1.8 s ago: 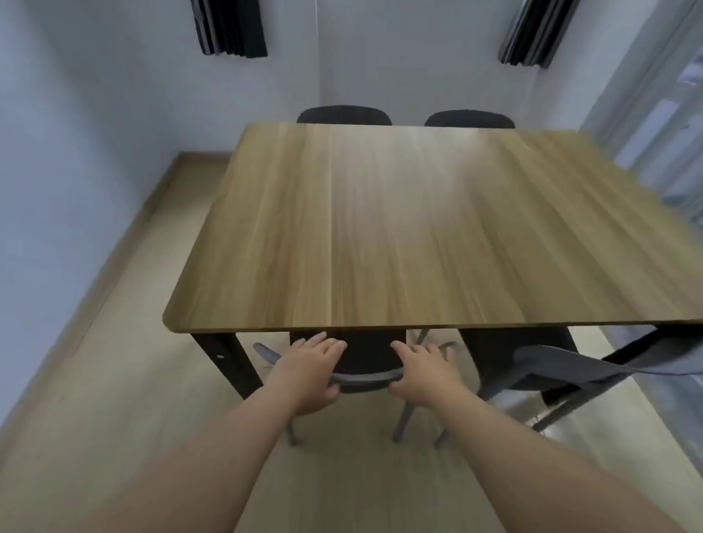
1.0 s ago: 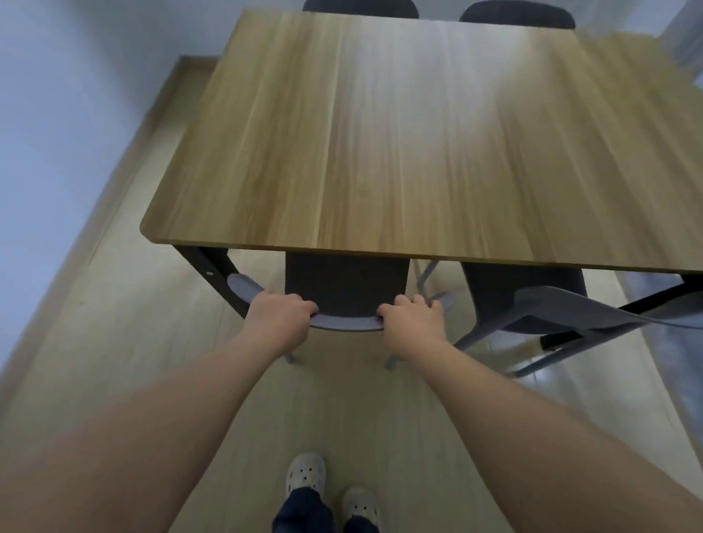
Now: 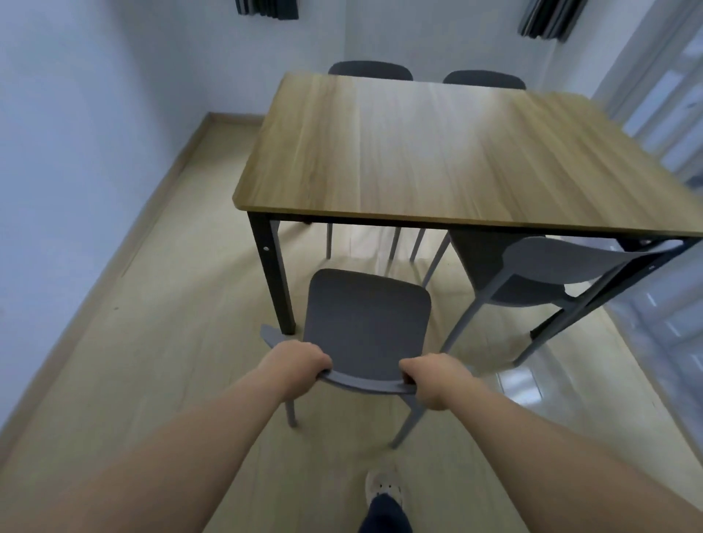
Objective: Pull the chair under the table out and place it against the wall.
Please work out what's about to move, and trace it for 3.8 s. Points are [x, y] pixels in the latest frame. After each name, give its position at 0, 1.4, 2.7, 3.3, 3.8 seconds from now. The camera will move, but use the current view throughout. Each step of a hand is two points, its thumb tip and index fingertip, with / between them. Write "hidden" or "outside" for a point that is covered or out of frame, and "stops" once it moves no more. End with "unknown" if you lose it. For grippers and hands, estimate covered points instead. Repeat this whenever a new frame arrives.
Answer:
gray plastic chair: [362, 346] [221, 349] [106, 353] outside outside
left hand: [311, 365]/[323, 366] [151, 360]/[153, 356] [16, 301]/[27, 304] outside outside
right hand: [421, 382]/[413, 381] [160, 402]/[171, 403] [91, 332]/[112, 332] outside outside

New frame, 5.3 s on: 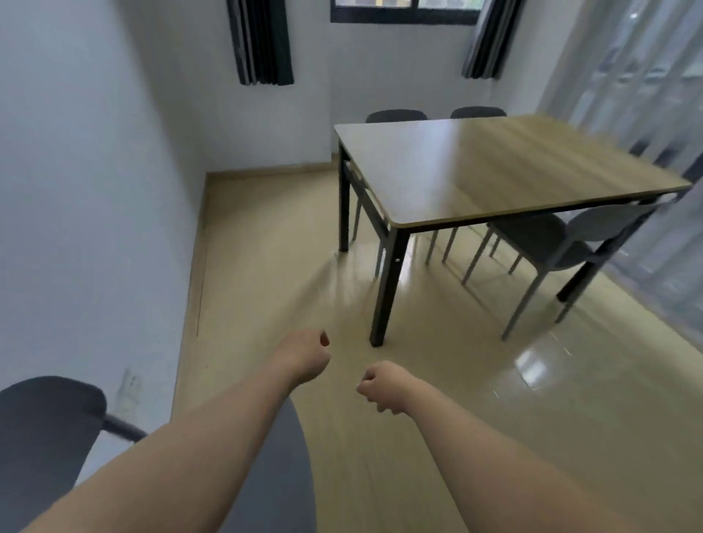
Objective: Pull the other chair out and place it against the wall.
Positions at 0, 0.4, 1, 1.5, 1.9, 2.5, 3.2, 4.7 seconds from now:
gray plastic chair: [560, 242] [560, 242] [560, 242] [578, 250] [563, 258] [561, 263] [551, 307] [404, 371]
left hand: [320, 346]/[327, 340] [549, 291]/[538, 283] [632, 207]/[626, 206] [645, 200]/[632, 196] [630, 208]/[623, 211] [624, 222]/[619, 223] [617, 286]/[608, 287] [441, 403]/[437, 397]
right hand: [358, 383]/[361, 387] [596, 321]/[598, 331] [684, 234]/[682, 244] [665, 198]/[658, 198] [658, 204]/[646, 206] [659, 221]/[651, 222] [680, 289]/[666, 294] [503, 380]/[486, 390]

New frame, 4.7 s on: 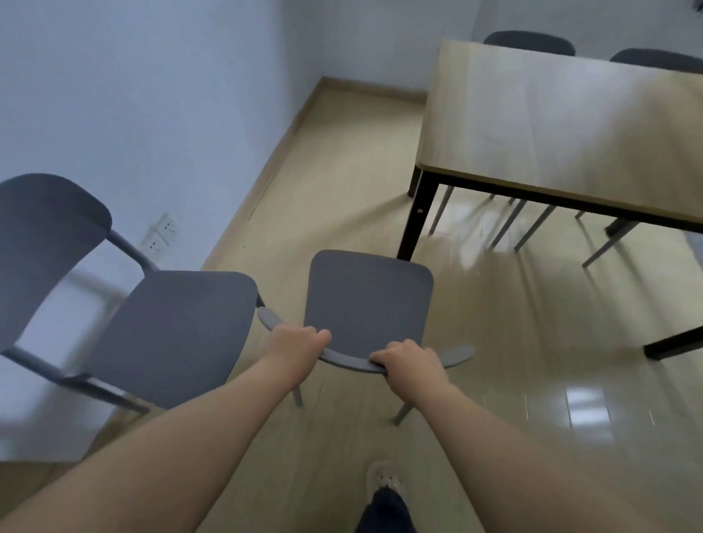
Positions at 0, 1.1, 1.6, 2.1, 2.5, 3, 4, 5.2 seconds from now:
gray plastic chair: [366, 319] [338, 281] [336, 253] [319, 200] [304, 183] [308, 177] [269, 201] [228, 233]
left hand: [305, 338]/[314, 334] [294, 297]/[305, 296] [305, 251]/[312, 255] [265, 159]/[272, 164] [238, 105]/[218, 106] [258, 92]/[256, 100] [206, 141]/[195, 136] [90, 139]/[90, 139]
right hand: [390, 355]/[372, 356] [372, 289]/[357, 298] [380, 240]/[367, 250] [336, 166]/[327, 174] [297, 119]/[298, 127] [274, 96]/[283, 104] [233, 131]/[241, 144] [198, 152]/[208, 164]

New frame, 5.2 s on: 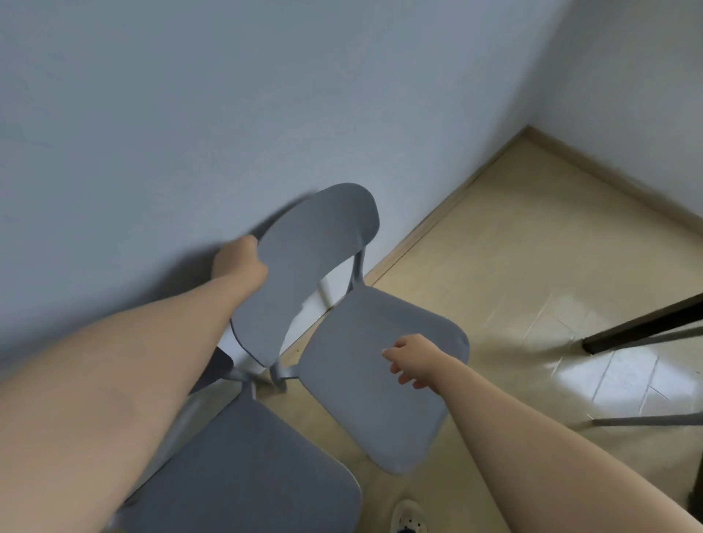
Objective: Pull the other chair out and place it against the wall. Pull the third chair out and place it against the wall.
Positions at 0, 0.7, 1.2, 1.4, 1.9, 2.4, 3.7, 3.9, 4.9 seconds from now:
gray plastic chair: [351, 346] [344, 343] [399, 288] stops
left hand: [253, 266]/[253, 258] [234, 251]/[238, 242] [409, 273]/[418, 260] [516, 288]/[512, 282] outside outside outside outside outside
right hand: [386, 349]/[388, 360] [354, 332]/[359, 343] [443, 318]/[437, 324] [540, 312]/[539, 320] outside outside outside outside outside

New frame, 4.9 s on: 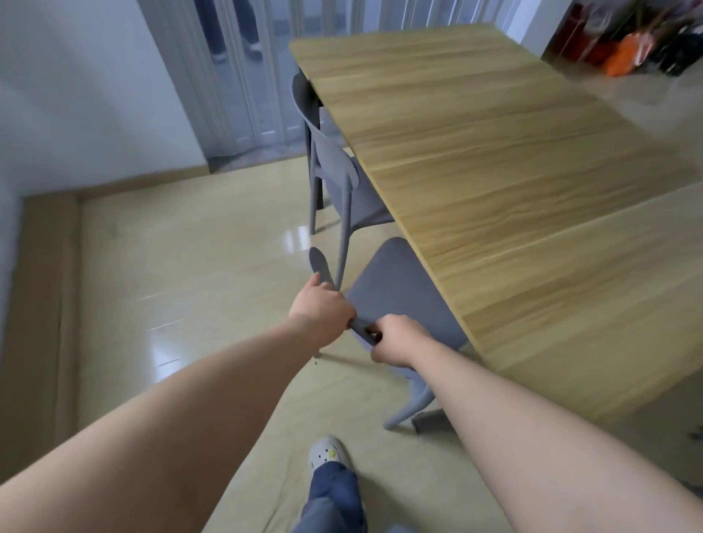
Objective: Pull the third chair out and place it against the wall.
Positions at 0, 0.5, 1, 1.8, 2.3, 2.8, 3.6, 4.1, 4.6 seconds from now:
gray plastic chair: [384, 308] [364, 450] outside outside outside outside outside outside outside
left hand: [342, 313]/[342, 316] [343, 509]/[322, 493] outside outside outside outside outside outside outside
right hand: [379, 351]/[377, 351] [394, 520]/[362, 497] outside outside outside outside outside outside outside

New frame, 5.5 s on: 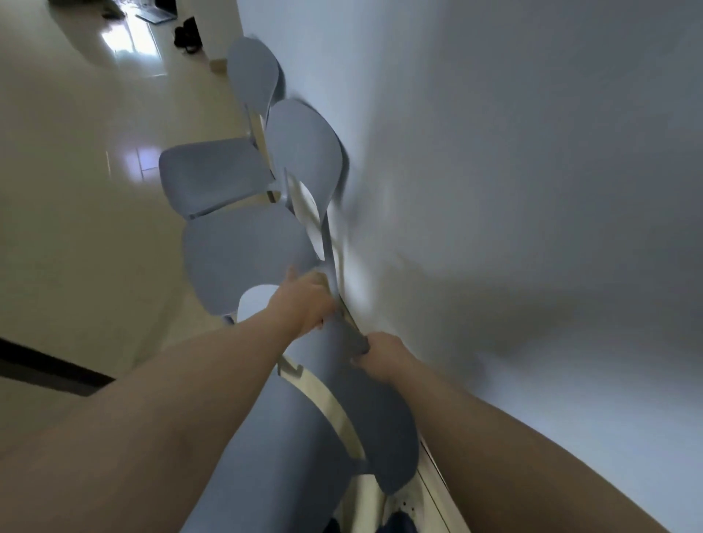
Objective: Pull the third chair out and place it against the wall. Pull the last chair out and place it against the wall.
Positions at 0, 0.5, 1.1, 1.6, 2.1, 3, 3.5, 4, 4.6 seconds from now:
gray plastic chair: [308, 418] [348, 401] [375, 378] [368, 370] [377, 365] [338, 379] [338, 379] hidden hidden
left hand: [318, 315]/[321, 303] [371, 302]/[380, 300] [428, 285]/[442, 277] [412, 291]/[431, 254] [414, 308]/[426, 282] outside/[406, 530] unknown
right hand: [357, 348]/[359, 352] [410, 355]/[411, 371] [449, 322]/[453, 328] [437, 304]/[436, 306] [445, 307]/[453, 310] outside outside unknown

